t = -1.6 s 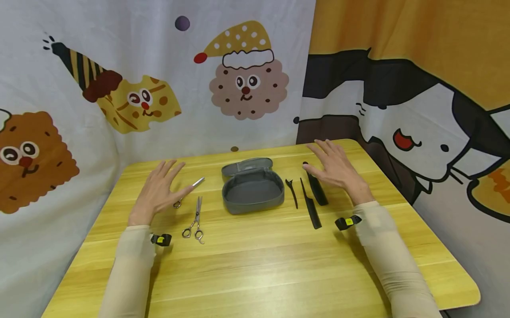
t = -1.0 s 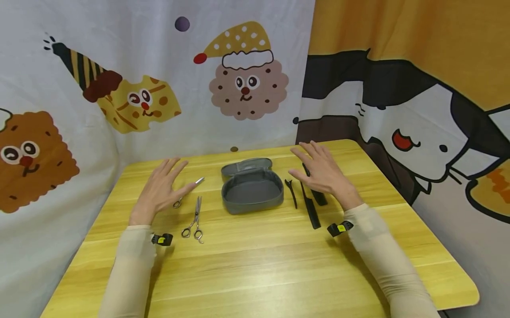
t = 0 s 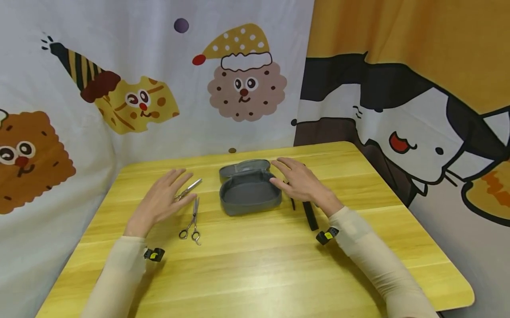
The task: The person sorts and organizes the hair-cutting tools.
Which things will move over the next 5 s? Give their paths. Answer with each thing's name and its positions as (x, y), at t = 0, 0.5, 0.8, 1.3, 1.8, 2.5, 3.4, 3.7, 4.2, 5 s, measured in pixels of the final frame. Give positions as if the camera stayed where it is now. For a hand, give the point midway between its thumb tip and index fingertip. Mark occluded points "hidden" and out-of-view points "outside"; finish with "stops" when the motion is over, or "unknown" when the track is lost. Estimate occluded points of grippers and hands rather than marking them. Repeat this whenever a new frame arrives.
left hand: (194, 185) (191, 192) (188, 194) (182, 198) (176, 204) (175, 204) (175, 208) stops
right hand: (273, 171) (269, 179) (270, 182) (270, 185) stops

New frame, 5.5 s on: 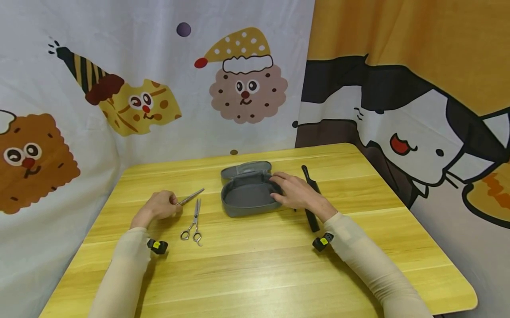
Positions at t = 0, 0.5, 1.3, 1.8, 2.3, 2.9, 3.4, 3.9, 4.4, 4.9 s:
silver hair-cutting scissors: (187, 199) (185, 198) (191, 190) (200, 182) (208, 175) (217, 172) (220, 170) (220, 171) (223, 170) (225, 170)
left hand: (178, 209) (179, 207) (184, 197) (195, 189) (204, 180) (211, 174) (213, 172) (214, 173) (216, 173) (218, 172)

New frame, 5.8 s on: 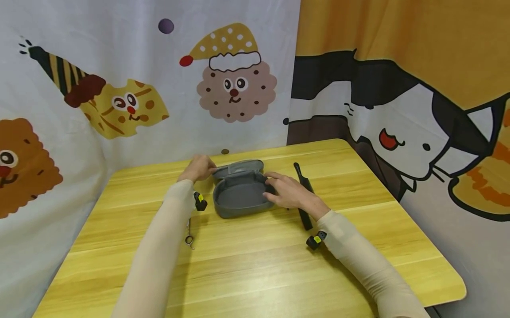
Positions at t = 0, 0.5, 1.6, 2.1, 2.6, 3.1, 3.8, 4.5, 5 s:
silver hair-cutting scissors: (222, 168) (226, 167) (229, 165) (231, 166) (233, 166) (235, 166) (233, 165) stops
left hand: (217, 170) (222, 168) (223, 166) (226, 166) (227, 165) (229, 165) (227, 166) (218, 169) (219, 172)

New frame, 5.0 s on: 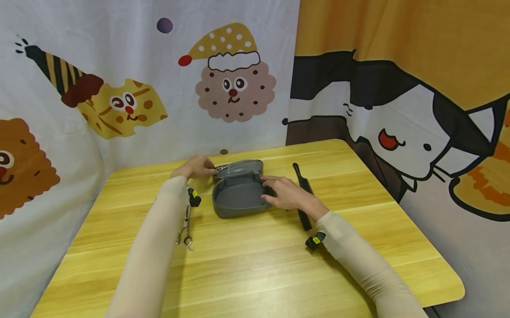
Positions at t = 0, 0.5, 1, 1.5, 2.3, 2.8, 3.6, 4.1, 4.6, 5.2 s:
left hand: (218, 172) (219, 173) (224, 170) (227, 168) (226, 167) (223, 166) (230, 167) (229, 168) (228, 166) (224, 158)

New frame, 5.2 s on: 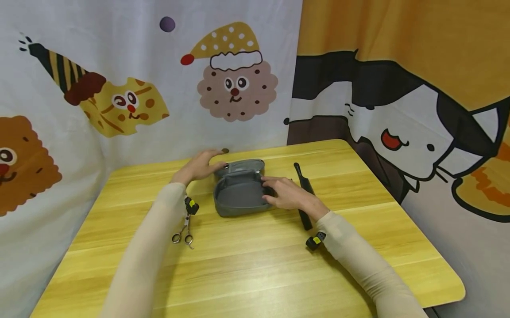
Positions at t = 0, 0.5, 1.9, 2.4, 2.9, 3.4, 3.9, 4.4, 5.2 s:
silver thinning scissors: (187, 225) (187, 225) (187, 225) (182, 227) (183, 226) (183, 227) (178, 229) (181, 234) (182, 235)
left hand: (225, 158) (214, 167) (188, 240) (188, 240) (186, 239) (184, 241) (182, 243) (178, 243) (178, 240)

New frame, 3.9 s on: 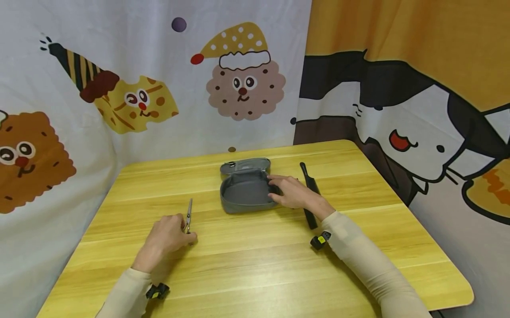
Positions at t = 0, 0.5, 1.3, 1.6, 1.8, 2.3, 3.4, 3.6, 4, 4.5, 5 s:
silver thinning scissors: (188, 220) (190, 225) (190, 225) (192, 223) (193, 220) (205, 200) (228, 179) (232, 174) (238, 174) (247, 178) (252, 182)
left hand: (189, 238) (185, 238) (185, 235) (188, 233) (189, 229) (203, 209) (228, 190) (231, 186) (239, 184) (247, 182) (250, 187)
right hand: (269, 190) (269, 190) (269, 189) (269, 189) (269, 189) (269, 189) (269, 187) (269, 181) (269, 166) (264, 170) (262, 183)

